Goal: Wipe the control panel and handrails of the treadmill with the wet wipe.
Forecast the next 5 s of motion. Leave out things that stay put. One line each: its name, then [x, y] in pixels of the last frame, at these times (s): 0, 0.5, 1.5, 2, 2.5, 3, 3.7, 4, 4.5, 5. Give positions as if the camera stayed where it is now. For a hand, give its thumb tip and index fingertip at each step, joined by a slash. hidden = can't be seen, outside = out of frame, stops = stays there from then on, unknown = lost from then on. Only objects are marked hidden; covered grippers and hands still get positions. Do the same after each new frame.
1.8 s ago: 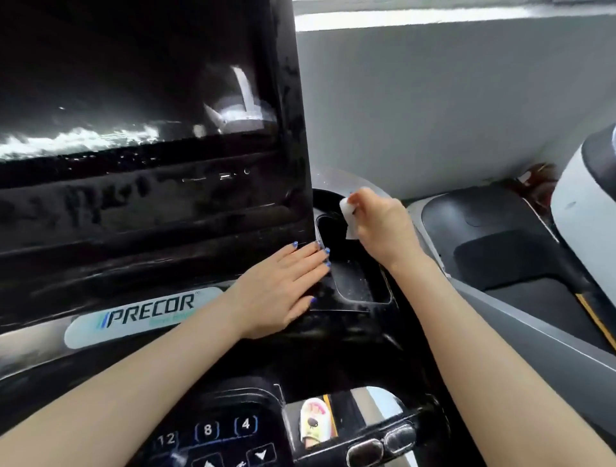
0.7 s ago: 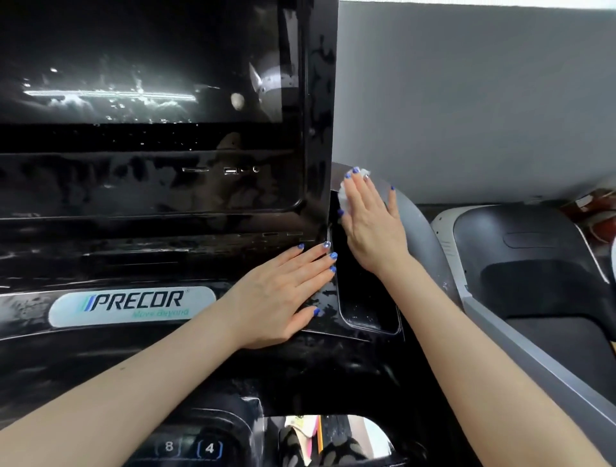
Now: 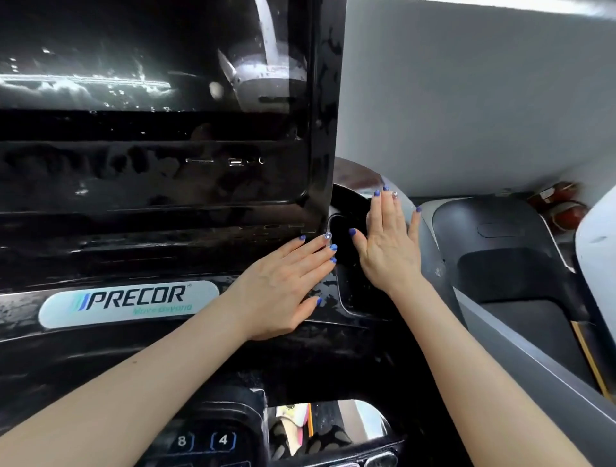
white wet wipe: [381, 205] [396, 219] [417, 215] [419, 285] [431, 295] [444, 289] [454, 333] [455, 369] [450, 429] [456, 411]
left hand: [318, 294]/[328, 253] [318, 295]/[327, 256] [320, 309]/[327, 267] [319, 312]/[323, 273] [319, 313]/[323, 275] [320, 314]/[328, 273] [320, 335]/[327, 297] [320, 336]/[327, 298] [323, 342]/[335, 296] [323, 344]/[333, 296]
right hand: [357, 228]/[382, 193] [367, 233]/[400, 205] [384, 223]/[420, 205] [386, 306]/[423, 276] [390, 300]/[437, 284] [412, 283]/[453, 281] [424, 327]/[459, 322] [420, 375]/[463, 362] [418, 439]/[468, 414] [430, 422]/[479, 401]

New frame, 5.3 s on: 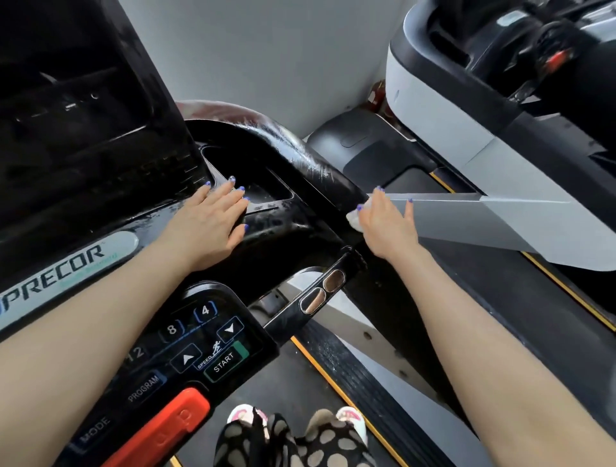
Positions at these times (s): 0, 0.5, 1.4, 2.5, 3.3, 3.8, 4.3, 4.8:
white wet wipe: [361, 214] [385, 239] [398, 260] [448, 297] [454, 284] [480, 342] [487, 353] [482, 334]
left hand: [246, 223]/[241, 198] [344, 230]/[360, 192] [354, 237]/[367, 203] [374, 278]/[402, 232] [374, 278]/[403, 234] [402, 298]/[428, 261] [398, 303]/[428, 264] [407, 310]/[433, 268]
right hand: [372, 215]/[369, 199] [382, 253]/[391, 223] [402, 255]/[414, 229] [434, 322]/[436, 287] [438, 291]/[449, 266] [465, 360]/[478, 322] [469, 369]/[495, 332] [479, 328]/[497, 302]

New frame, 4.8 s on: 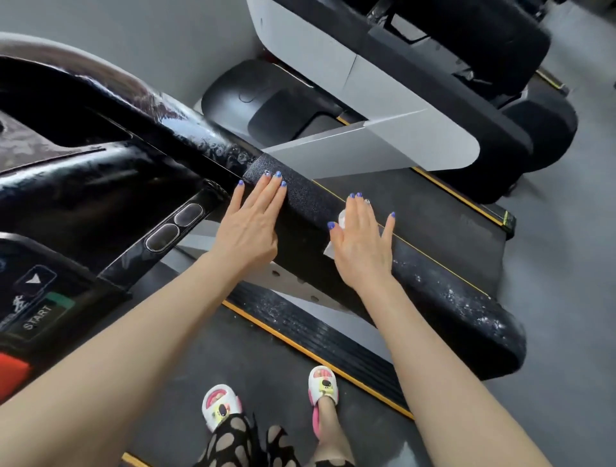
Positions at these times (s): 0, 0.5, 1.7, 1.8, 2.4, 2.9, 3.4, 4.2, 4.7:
white wet wipe: [341, 231] [360, 231] [376, 246] [370, 242] [385, 251] [412, 282] [449, 321] [453, 304] [483, 335]
left hand: [267, 226]/[282, 178] [303, 236]/[307, 194] [339, 246]/[336, 209] [345, 252]/[338, 216] [359, 266]/[349, 230] [375, 279]/[374, 242] [399, 286]/[388, 247] [407, 293]/[403, 253] [420, 301]/[414, 261]
right hand: [335, 225]/[351, 199] [356, 226]/[363, 215] [377, 244]/[373, 222] [374, 247]/[369, 224] [394, 257]/[377, 237] [411, 278]/[417, 247] [450, 337]/[450, 298] [452, 297]/[457, 277] [473, 360]/[475, 320]

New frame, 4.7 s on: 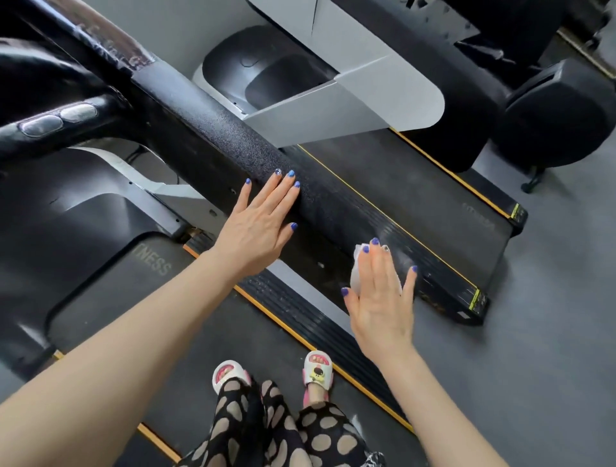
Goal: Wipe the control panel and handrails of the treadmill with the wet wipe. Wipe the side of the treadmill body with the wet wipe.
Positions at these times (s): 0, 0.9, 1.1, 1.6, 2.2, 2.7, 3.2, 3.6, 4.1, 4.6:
white wet wipe: [365, 268] [362, 233] [373, 261] [373, 251] [380, 232] [246, 176] [192, 196] [172, 191] [199, 157] [148, 106]
left hand: [293, 220]/[294, 179] [314, 229]/[305, 192] [314, 227]/[305, 190] [315, 227]/[304, 191] [306, 223]/[301, 189] [232, 213]/[210, 185] [200, 206]/[161, 189] [169, 197]/[166, 194] [210, 170]/[180, 147] [157, 116]/[138, 99]
right hand: [346, 290]/[363, 254] [369, 237]/[365, 215] [371, 264]/[376, 230] [373, 249]/[371, 224] [389, 237]/[379, 222] [247, 173]/[248, 159] [178, 178]/[180, 176] [167, 133]/[150, 133] [147, 99]/[139, 90] [141, 90]/[140, 89]

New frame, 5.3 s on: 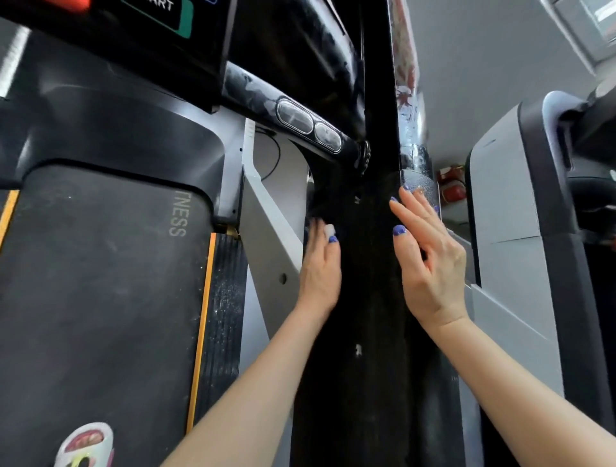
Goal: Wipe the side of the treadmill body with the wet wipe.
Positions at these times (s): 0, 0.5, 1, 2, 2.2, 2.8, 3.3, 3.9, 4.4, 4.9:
white wet wipe: [327, 232] [314, 223] [344, 273] [365, 275] [367, 301] [380, 313] [377, 329] [373, 385] [348, 390] [322, 384]
left hand: [333, 237]/[321, 214] [316, 218]/[310, 206] [344, 283]/[335, 249] [369, 296]/[361, 255] [371, 324]/[361, 279] [382, 338]/[380, 289] [376, 349]/[375, 304] [381, 404]/[368, 356] [360, 414]/[339, 356] [332, 403]/[315, 354]
right hand: [401, 226]/[390, 199] [398, 229]/[387, 203] [399, 227]/[385, 205] [415, 238]/[400, 194] [420, 257]/[427, 213] [416, 256]/[409, 221] [424, 255]/[408, 227] [400, 329]/[385, 284] [393, 329]/[379, 285] [391, 331]/[377, 288]

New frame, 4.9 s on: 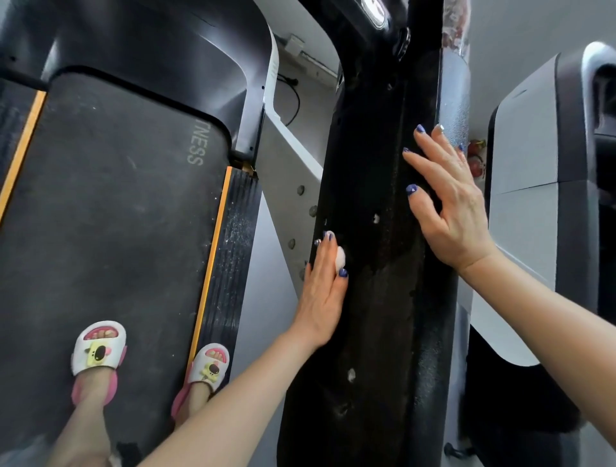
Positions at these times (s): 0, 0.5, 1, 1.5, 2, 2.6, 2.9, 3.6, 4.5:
white wet wipe: [337, 255] [334, 237] [387, 249] [396, 250] [390, 292] [370, 324] [362, 319] [332, 345] [306, 340]
left hand: [346, 266]/[332, 234] [341, 244]/[330, 217] [397, 276]/[387, 230] [402, 278]/[394, 232] [399, 320]/[389, 272] [375, 347]/[374, 304] [356, 346]/[358, 310] [346, 379]/[330, 326] [317, 358]/[304, 323]
right hand: [414, 183]/[404, 152] [417, 183]/[405, 153] [421, 181]/[418, 145] [445, 180]/[438, 151] [433, 231]/[428, 199] [411, 239]/[399, 216] [408, 251]/[395, 235] [374, 346]/[360, 324] [378, 336]/[368, 312]

